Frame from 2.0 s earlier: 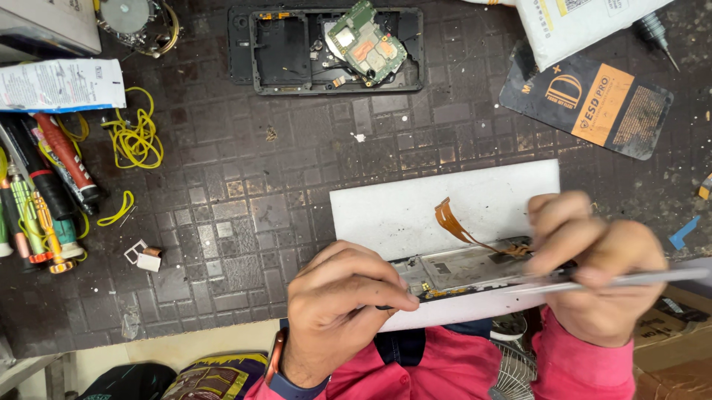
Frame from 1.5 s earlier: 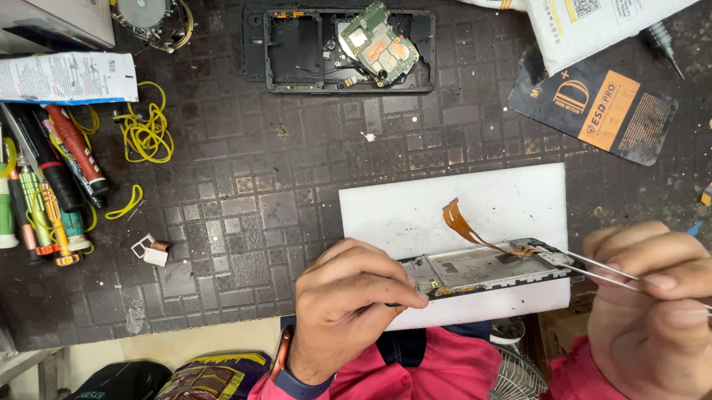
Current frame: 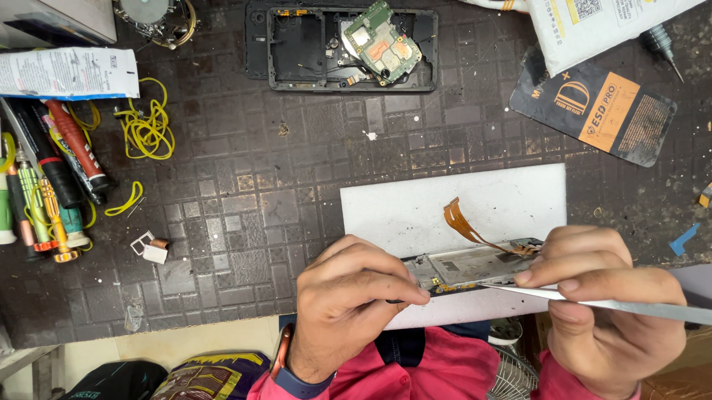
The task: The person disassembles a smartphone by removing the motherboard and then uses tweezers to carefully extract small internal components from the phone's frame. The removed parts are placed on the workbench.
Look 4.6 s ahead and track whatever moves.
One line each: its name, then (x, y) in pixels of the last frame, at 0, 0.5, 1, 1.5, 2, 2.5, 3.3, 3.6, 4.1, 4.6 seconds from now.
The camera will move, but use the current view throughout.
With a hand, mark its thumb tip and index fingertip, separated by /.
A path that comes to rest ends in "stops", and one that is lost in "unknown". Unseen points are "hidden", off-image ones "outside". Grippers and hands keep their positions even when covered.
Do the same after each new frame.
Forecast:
metal tweezers: (612, 304) (611, 322) (607, 268) (608, 261) (665, 254) (618, 270) (555, 291) (554, 291) (565, 287) (543, 288)
right hand: (555, 294)/(583, 279) (535, 295)/(559, 287) (555, 285)/(561, 268) (551, 282)/(556, 264) (649, 298)/(647, 283) (642, 301)/(640, 290) (526, 296)/(533, 273) (528, 299)/(534, 277) (546, 295)/(552, 272) (525, 293)/(522, 276)

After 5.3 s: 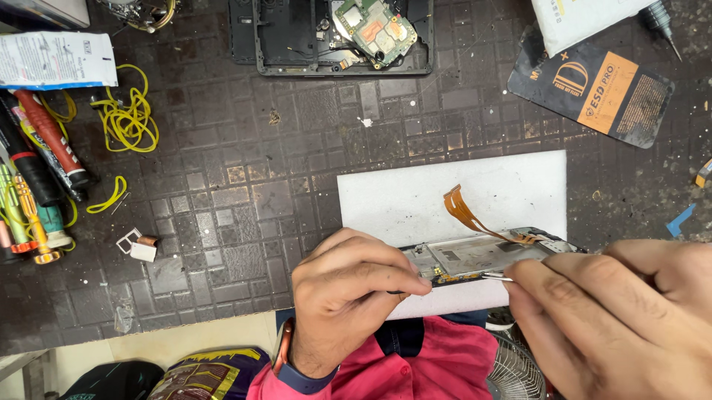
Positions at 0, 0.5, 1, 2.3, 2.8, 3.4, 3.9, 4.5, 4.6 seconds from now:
metal tweezers: (523, 280) (538, 273) (582, 271) (574, 268) (572, 266) (574, 266) (570, 263) (573, 267) (587, 278)
right hand: (519, 293)/(520, 274) (514, 286)/(513, 258) (515, 291)/(511, 260) (521, 283)/(516, 256) (517, 279)/(510, 256) (514, 285)/(507, 254) (511, 279)/(507, 256) (511, 281)/(511, 260) (513, 288)/(510, 264)

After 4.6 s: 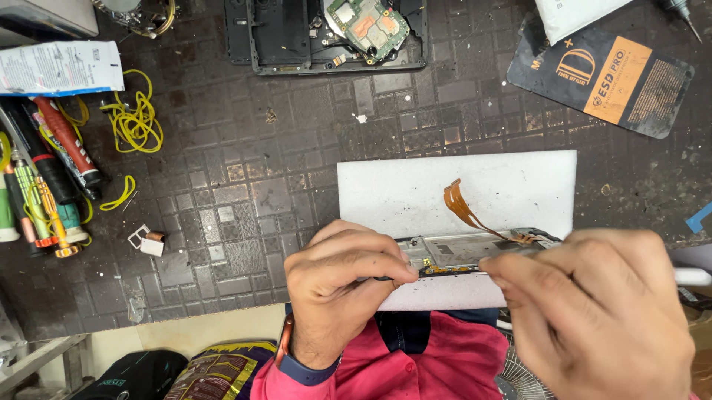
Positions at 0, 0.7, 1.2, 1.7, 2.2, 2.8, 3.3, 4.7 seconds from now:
metal tweezers: (584, 274) (558, 253) (560, 259) (554, 254) (563, 263) (561, 261) (576, 255) (550, 241)
right hand: (508, 284)/(501, 260) (504, 276)/(495, 252) (502, 281)/(491, 253) (495, 272)/(489, 253) (491, 280)/(483, 253) (486, 280)/(478, 253) (481, 288)/(470, 264) (466, 263)/(475, 254)

